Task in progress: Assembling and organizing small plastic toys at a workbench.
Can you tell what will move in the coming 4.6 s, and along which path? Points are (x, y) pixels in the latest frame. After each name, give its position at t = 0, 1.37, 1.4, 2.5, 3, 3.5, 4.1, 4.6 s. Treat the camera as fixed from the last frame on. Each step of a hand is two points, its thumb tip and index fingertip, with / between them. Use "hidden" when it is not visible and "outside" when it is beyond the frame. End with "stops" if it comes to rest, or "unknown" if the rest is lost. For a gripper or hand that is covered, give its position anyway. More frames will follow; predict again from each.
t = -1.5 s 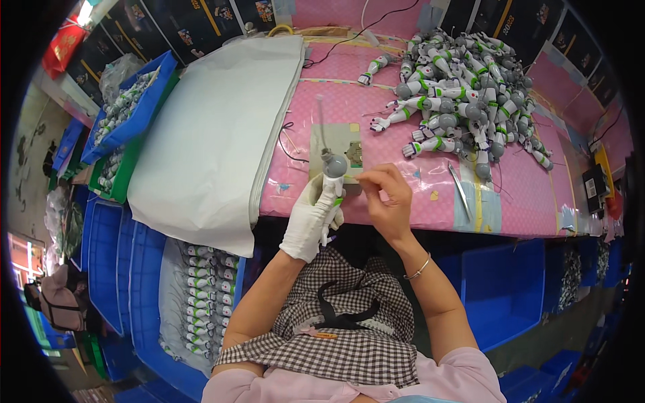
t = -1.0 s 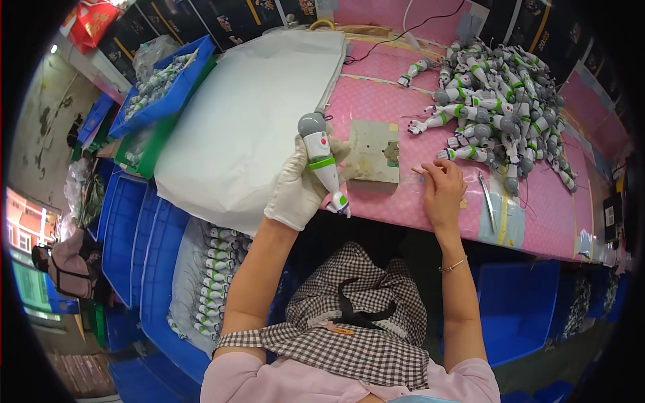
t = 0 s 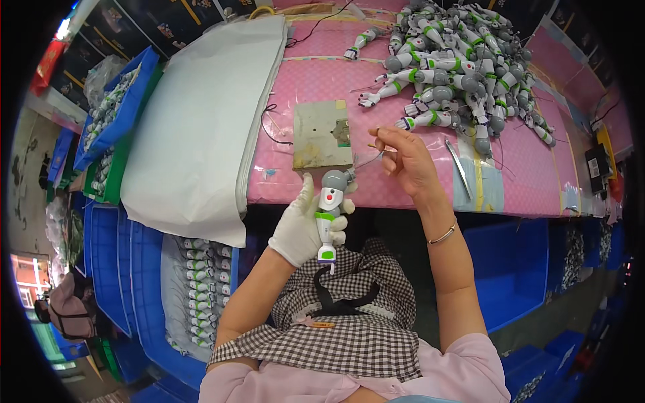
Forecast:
white and green toy arm: (328, 214) (315, 196) (313, 196) (319, 196) stops
thin wooden stick: hidden (380, 147) (378, 158) (321, 175) (319, 175) (319, 173) (322, 173) (321, 167)
left hand: (304, 175)/(352, 186) (288, 167)/(323, 172) (288, 168)/(323, 173) (296, 168)/(322, 176) stops
right hand: (381, 133)/(371, 136) (382, 156)/(386, 152) (377, 163)/(380, 158) (333, 180)/(331, 171) (333, 176)/(330, 170) (336, 172)/(333, 167) stops

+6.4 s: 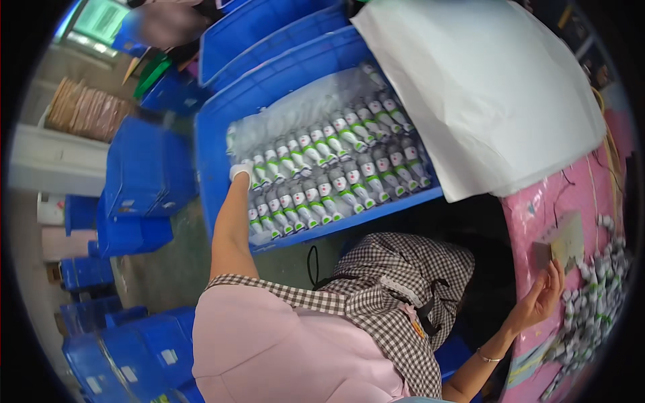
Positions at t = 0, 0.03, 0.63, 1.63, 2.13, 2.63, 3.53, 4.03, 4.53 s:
white and green toy arm: hidden hidden (583, 276) (585, 282) (545, 297) (534, 305) (559, 292) (551, 274) (237, 151)
white and green toy arm: (598, 293) (598, 293) (598, 293) (598, 293) (598, 293) (598, 293) (598, 293) (598, 293) (593, 278)
left hand: (240, 156)/(236, 163) (252, 151)/(247, 157) (302, 86)/(294, 82) (591, 247)/(588, 248) (553, 244)/(551, 273) (523, 299)/(518, 287) (560, 270)/(550, 269) (521, 235)/(520, 222) (248, 147)/(239, 152)
right hand: (547, 278)/(552, 267) (550, 289)/(557, 280) (579, 280)/(583, 271) (536, 300)/(556, 285) (574, 283)/(573, 265) (561, 281)/(560, 273) (560, 268)/(557, 269) (579, 270)/(579, 266) (591, 270)/(588, 272)

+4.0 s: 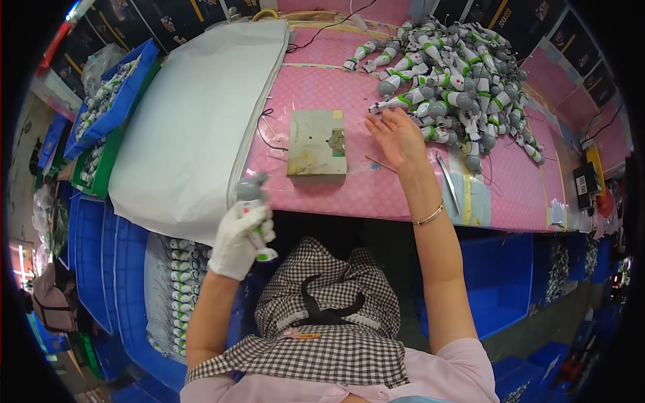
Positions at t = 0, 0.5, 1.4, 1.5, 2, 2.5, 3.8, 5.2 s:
white and green toy arm: (253, 218) (160, 342) (169, 357) hidden hidden hidden hidden hidden
white and green toy arm: (406, 99) (374, 107) (306, 131) (259, 184) (246, 193) (256, 224) (310, 202) (303, 200)
left hand: (257, 210)/(260, 198) (168, 333)/(169, 340) (162, 293)/(167, 293) (176, 259)/(190, 256) (209, 178)/(236, 161) (226, 190)/(272, 187) (326, 184)/(326, 186) (295, 171)/(315, 174)
right hand: (383, 111)/(381, 108) (420, 80)/(420, 85) (325, 170)/(321, 149) (272, 201)/(276, 191) (279, 245)/(267, 214) (316, 166)/(300, 166) (353, 147)/(349, 153) (371, 140)/(374, 144)

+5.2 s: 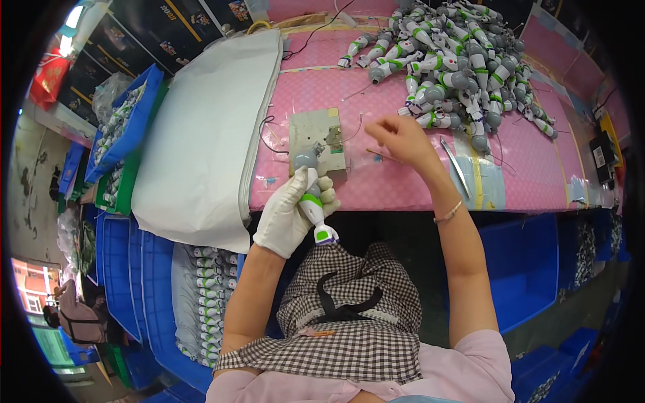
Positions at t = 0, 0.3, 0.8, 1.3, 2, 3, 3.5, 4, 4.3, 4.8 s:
white and green toy arm: (310, 197) (305, 204) (313, 205) (314, 206) (189, 277) hidden hidden hidden hidden hidden
white and green toy arm: (393, 66) (393, 66) (393, 66) (393, 66) (393, 66) (393, 66) (402, 70) (276, 140) (274, 147) (283, 149)
thin wooden stick: (381, 154) (364, 185) (310, 179) (303, 188) hidden (376, 134) (387, 141) (387, 141) (387, 141) (376, 147)
left hand: (297, 170)/(318, 172) (280, 174)/(314, 178) (291, 178)/(315, 183) (297, 180)/(315, 184) (178, 265)/(184, 269) (205, 233)/(205, 227) (168, 238)/(163, 235) (261, 120)/(273, 109) (248, 133)/(269, 117) (267, 135)/(272, 125)
right hand: (373, 134)/(377, 137) (370, 180)/(372, 177) (328, 186)/(322, 179) (326, 187)/(319, 181) (392, 131)/(391, 121) (386, 140)/(382, 133) (384, 76)/(381, 68) (311, 147)/(307, 123) (328, 188)/(307, 167) (367, 151)/(368, 142)

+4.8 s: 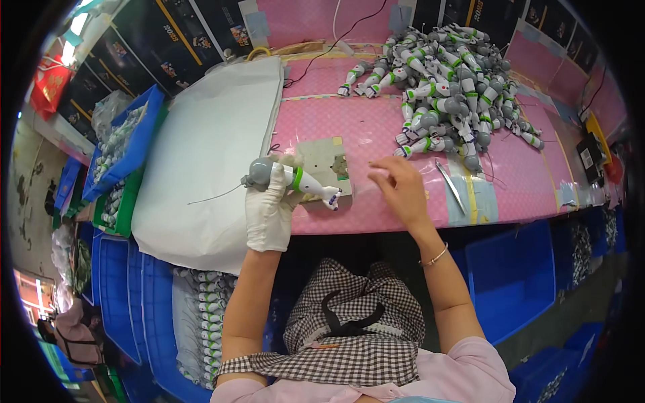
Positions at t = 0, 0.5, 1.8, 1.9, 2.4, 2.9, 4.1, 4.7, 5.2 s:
white and green toy arm: (296, 178) (323, 159) stops
thin wooden stick: (379, 174) (329, 167) (330, 154) (332, 164) (329, 159) (333, 143) (328, 162) (330, 158) (332, 173)
left hand: (280, 165)/(282, 155) (308, 132)/(323, 134) (310, 130)/(321, 129) (311, 131)/(322, 130) (310, 131)/(321, 130) (311, 132)/(323, 128) (317, 130)/(320, 125) (317, 131)/(319, 125) (308, 132)/(322, 134)
right hand: (370, 178)/(370, 169) (347, 171)/(342, 163) (344, 163)/(338, 156) (346, 165)/(340, 159) (345, 165)/(339, 159) (346, 147)/(341, 142) (348, 165)/(342, 160) (349, 164)/(340, 158) (348, 174)/(342, 171)

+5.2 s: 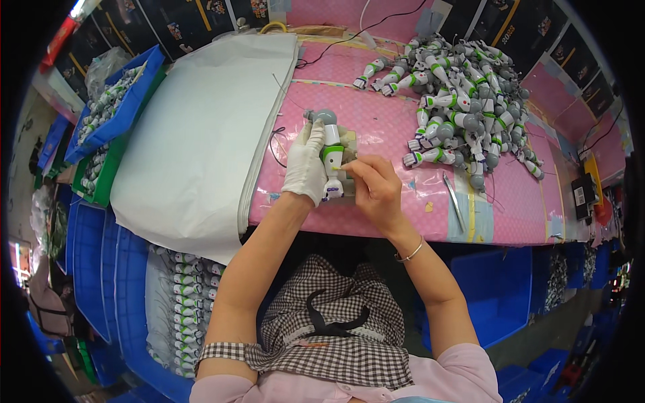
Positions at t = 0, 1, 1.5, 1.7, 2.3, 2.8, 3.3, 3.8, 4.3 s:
white and green toy arm: (332, 152) (332, 151) (329, 150) (329, 149) (310, 165) (330, 242) (327, 227) (329, 208) (308, 234)
thin wooden stick: (340, 168) (340, 168) (344, 174) (344, 151) (375, 177) hidden hidden hidden hidden
left hand: (319, 119)/(333, 124) (325, 120)/(329, 116) (318, 119)/(321, 116) (312, 121)/(323, 119) (282, 131)/(330, 125) (308, 194)/(366, 212) (336, 212)/(340, 215) (323, 183)/(338, 187) (301, 217)/(308, 216)
right hand: (355, 172)/(350, 167) (359, 176)/(349, 167) (359, 177)/(354, 169) (356, 160)/(354, 153) (383, 177)/(383, 173) (383, 158)/(370, 151) (362, 167)/(359, 174) (364, 165)/(363, 174) (388, 144)/(383, 134)

